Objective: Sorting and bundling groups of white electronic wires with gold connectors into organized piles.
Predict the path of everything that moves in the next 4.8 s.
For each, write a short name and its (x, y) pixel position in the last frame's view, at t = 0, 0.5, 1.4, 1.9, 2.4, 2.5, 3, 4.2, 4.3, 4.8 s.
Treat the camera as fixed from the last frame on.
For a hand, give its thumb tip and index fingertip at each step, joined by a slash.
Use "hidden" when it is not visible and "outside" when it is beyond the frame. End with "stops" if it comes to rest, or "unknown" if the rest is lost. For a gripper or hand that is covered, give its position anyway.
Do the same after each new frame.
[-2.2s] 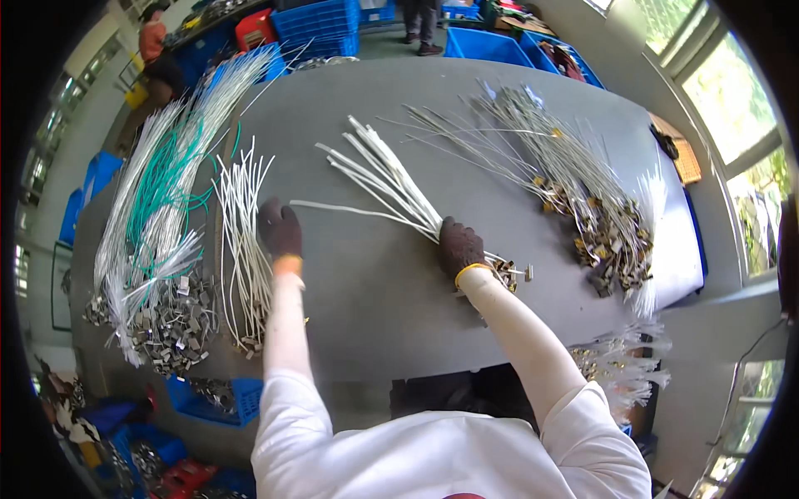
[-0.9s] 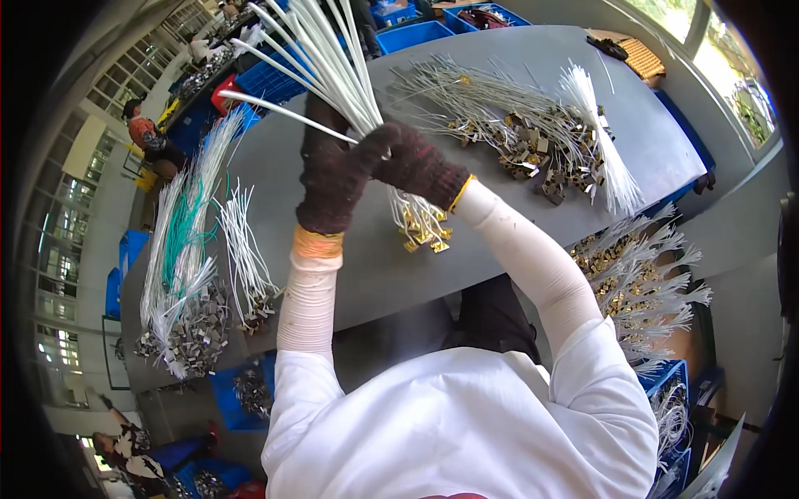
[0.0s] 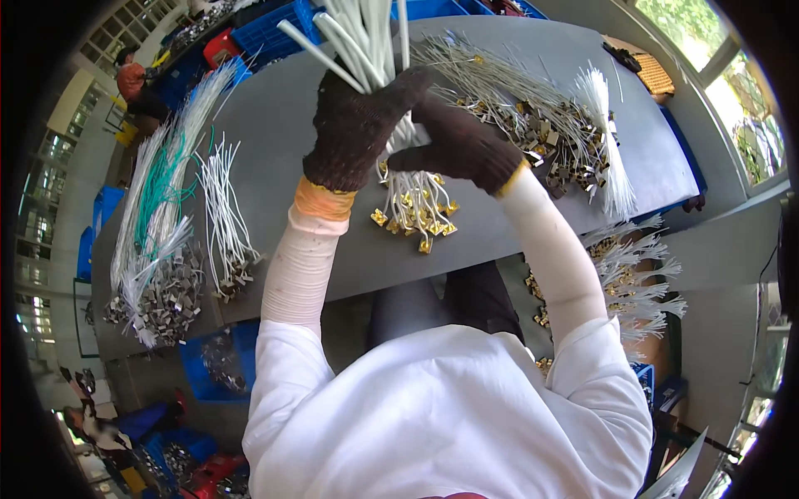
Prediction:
white wire bundle with gold connectors: (393, 119) (393, 126) (389, 123) (415, 136) (409, 136) (392, 136) (389, 131) (390, 88) (387, 88) (370, 96)
left hand: (421, 84)/(411, 59) (425, 105)/(418, 82) (410, 87)/(390, 45) (442, 117)/(417, 64) (398, 219)/(394, 217) (399, 219)/(392, 218) (392, 220)/(374, 189) (400, 177)/(385, 173) (399, 180)/(384, 176) (395, 200)/(396, 197)
right hand: (407, 171)/(406, 113) (439, 254)/(428, 225) (460, 247)/(451, 224) (403, 167)/(411, 109) (374, 140)/(370, 97) (359, 129)/(362, 108) (347, 131)/(351, 92) (349, 51)/(350, 10) (347, 52)/(347, 12) (337, 49)/(328, 23)

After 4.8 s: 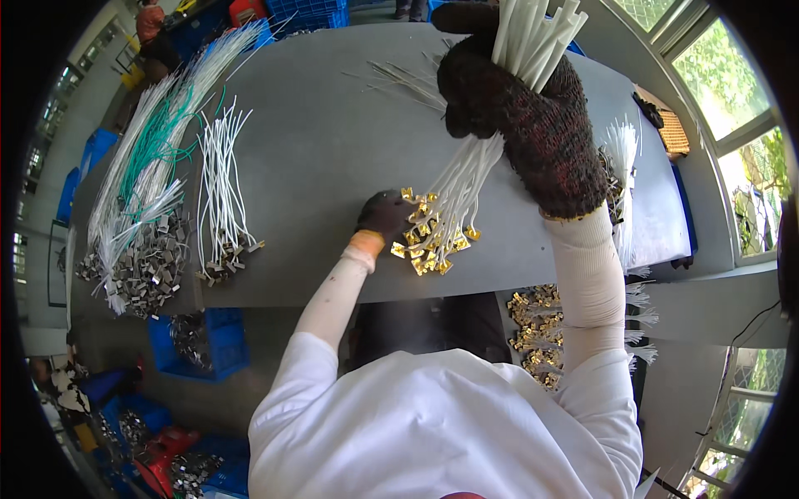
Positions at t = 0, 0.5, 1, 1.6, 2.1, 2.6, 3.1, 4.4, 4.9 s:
white wire bundle with gold connectors: (489, 131) (499, 137) (488, 142) (450, 161) (456, 167) (464, 167) (431, 146) (471, 162) (474, 164)
left hand: (406, 207)/(406, 203) (404, 227)/(392, 214) (389, 241)/(374, 217) (482, 171)/(480, 124) (490, 159)/(493, 127) (505, 153)/(502, 137) (505, 132)/(491, 110) (493, 131)/(490, 124) (501, 138)/(496, 135)
right hand: (480, 62)/(457, 19) (481, 52)/(463, 30) (446, 87)/(428, 46) (441, 139)/(444, 93) (444, 282)/(436, 257) (433, 221)/(462, 161) (430, 192)/(436, 164) (595, 250)/(597, 255) (592, 253)/(592, 258)

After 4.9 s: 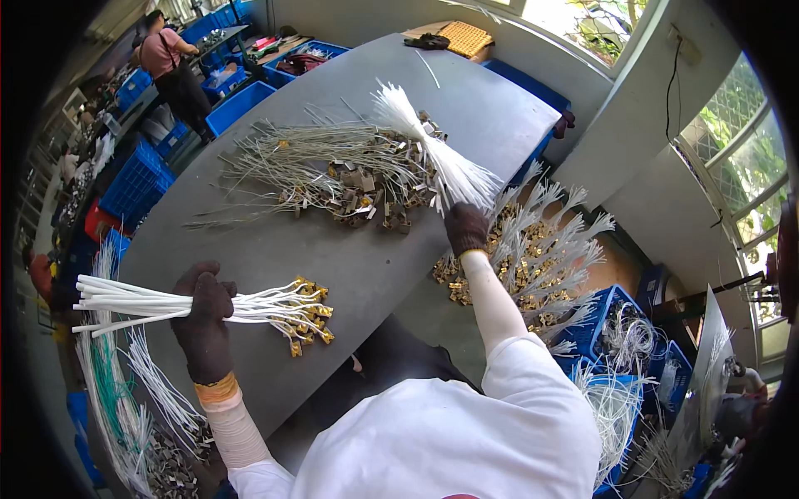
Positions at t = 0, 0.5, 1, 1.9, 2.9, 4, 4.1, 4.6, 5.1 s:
white wire bundle with gold connectors: (210, 307) (213, 304) (210, 315) (210, 303) (215, 281) (217, 293) (217, 290) (231, 287) (229, 288)
bundle of white tie strips: (429, 145) (442, 165) (454, 114) (426, 149) stops
single white tie strip: hidden hidden hidden (417, 220) (257, 254) hidden hidden hidden (230, 297)
left hand: (204, 275)/(213, 266) (207, 275)/(218, 268) (207, 290)/(214, 279) (212, 275)/(216, 257) (228, 277)/(229, 266) (223, 276)/(222, 266) (227, 273)/(220, 260) (239, 330)/(240, 323) (229, 300)/(221, 283)
right hand: (450, 211)/(455, 214) (445, 208)/(450, 203) (454, 135)/(458, 134) (402, 276)/(403, 273) (287, 255)/(281, 240) (226, 283)/(200, 265) (232, 269)/(214, 258) (228, 262)/(225, 260) (250, 304)/(256, 298)

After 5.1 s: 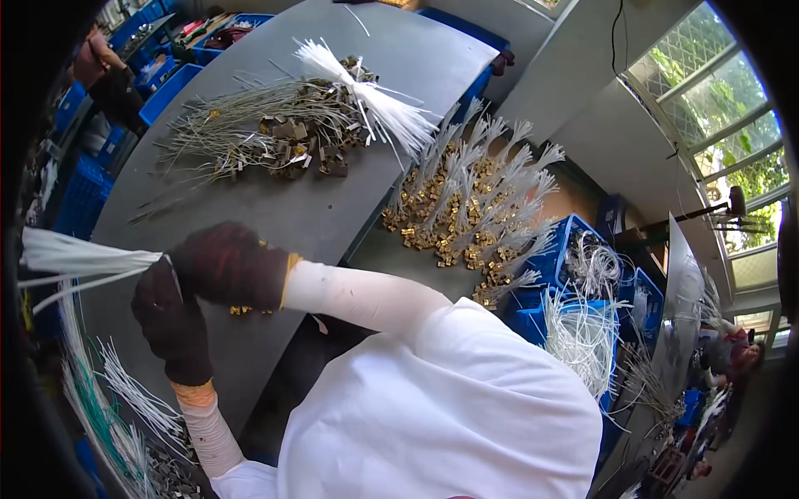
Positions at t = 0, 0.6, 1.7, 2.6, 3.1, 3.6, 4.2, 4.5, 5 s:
white wire bundle with gold connectors: (169, 262) (163, 274) (147, 274) (160, 275) (175, 257) (149, 285) (149, 276) stops
single white tie strip: (171, 272) (160, 242) hidden (162, 274) (175, 238) (179, 286) (164, 308) (150, 298) (151, 267)
left hand: (172, 277)/(161, 260) (157, 297)/(155, 284) (157, 306)/(156, 289) (168, 319)/(161, 310) (191, 300)/(183, 297) (183, 286)/(172, 277) (175, 289)/(162, 284) (158, 291)/(147, 281) (160, 290)/(136, 286)
right hand: (190, 273)/(195, 265) (181, 283)/(179, 271) (168, 279)/(157, 274) (168, 228)/(158, 212) (187, 213)/(179, 204) (193, 260)/(159, 261) (181, 282)/(142, 282) (176, 272)/(152, 282) (181, 275)/(167, 276)

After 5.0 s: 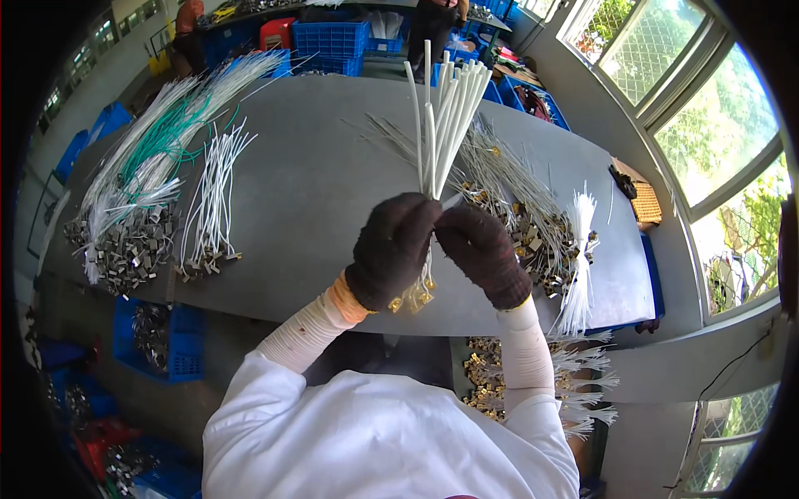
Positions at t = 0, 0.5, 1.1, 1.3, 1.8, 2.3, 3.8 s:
white wire bundle with gold connectors: (431, 206) (429, 215) (443, 213) (475, 204) (436, 206) (459, 209) (448, 219)
single white tie strip: (443, 206) (434, 220) (446, 213) (477, 203) (444, 208) (448, 226) (459, 216)
left hand: (427, 222)/(435, 203) (419, 235)/(426, 221) (376, 211)/(375, 205) (376, 224)/(360, 197) (437, 242)/(422, 189) (466, 242)/(468, 206) (460, 239)/(464, 216)
right hand: (442, 234)/(436, 222) (438, 230)/(432, 226) (484, 211)/(482, 205) (494, 217)/(490, 204) (476, 226)/(476, 204) (444, 163)/(433, 140) (489, 213)/(487, 201)

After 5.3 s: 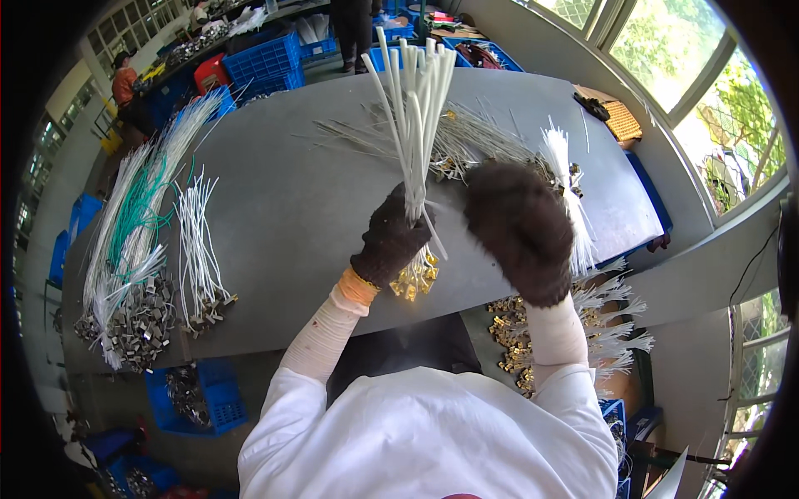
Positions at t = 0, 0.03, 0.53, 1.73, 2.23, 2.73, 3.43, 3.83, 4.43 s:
white wire bundle with gold connectors: (415, 202) (415, 202) (410, 199) (409, 208) (412, 205) (400, 196) (398, 202) (393, 192) (403, 198)
single white tie strip: (423, 210) (424, 212) (416, 203) (411, 207) (415, 215) (403, 194) (404, 204) (373, 226) (399, 192)
left hand: (425, 216)/(416, 183) (426, 217)/(420, 184) (424, 217)/(407, 179) (399, 229)/(394, 221) (421, 246)/(420, 232) (388, 210)/(386, 213) (401, 222)/(397, 210) (392, 218)/(393, 205) (382, 218)/(363, 192)
right hand: (472, 225)/(468, 213) (463, 252)/(457, 242) (439, 210)/(435, 193) (442, 203)/(438, 193) (424, 175)/(418, 180) (427, 135)/(423, 138) (452, 229)/(438, 205) (414, 216)/(389, 192) (418, 212)/(410, 202)

